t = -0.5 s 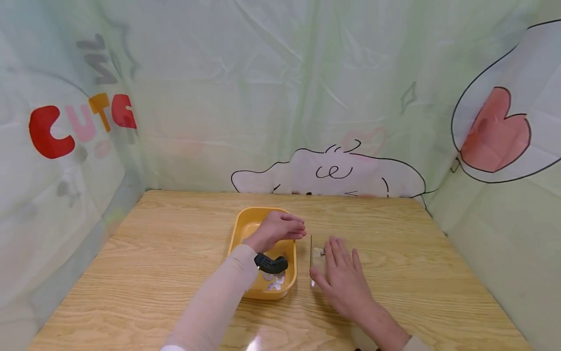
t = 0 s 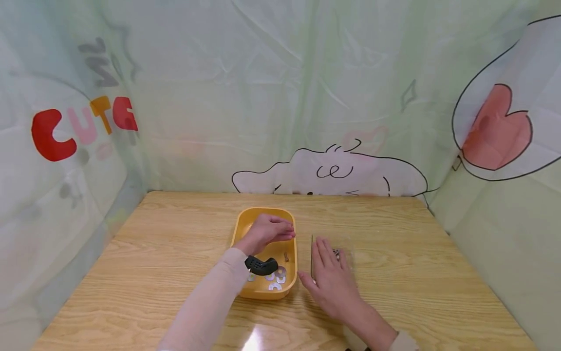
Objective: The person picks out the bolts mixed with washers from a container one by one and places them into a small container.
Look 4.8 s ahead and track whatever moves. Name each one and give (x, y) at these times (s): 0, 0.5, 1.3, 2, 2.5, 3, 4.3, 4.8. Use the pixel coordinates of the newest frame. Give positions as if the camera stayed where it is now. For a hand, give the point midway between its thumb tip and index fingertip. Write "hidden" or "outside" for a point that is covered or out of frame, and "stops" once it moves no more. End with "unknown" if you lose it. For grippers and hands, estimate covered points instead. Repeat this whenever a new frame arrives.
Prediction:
small silver bolt: (287, 256) (287, 256) (287, 256) (289, 257) (288, 257) (288, 252) (296, 234) (310, 234)
left hand: (305, 224) (295, 235) (298, 244) (302, 249) (304, 249) (303, 244) (312, 227) (327, 229)
right hand: (319, 255) (308, 257) (301, 260) stops

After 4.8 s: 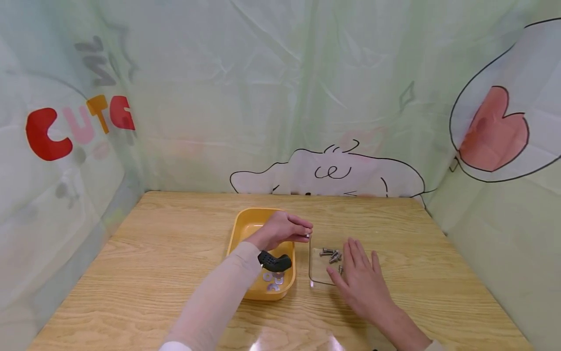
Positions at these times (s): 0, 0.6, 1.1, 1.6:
small silver bolt: (309, 235) (323, 244) (333, 250) (338, 256)
left hand: (325, 229) (340, 238) (348, 244) (352, 250)

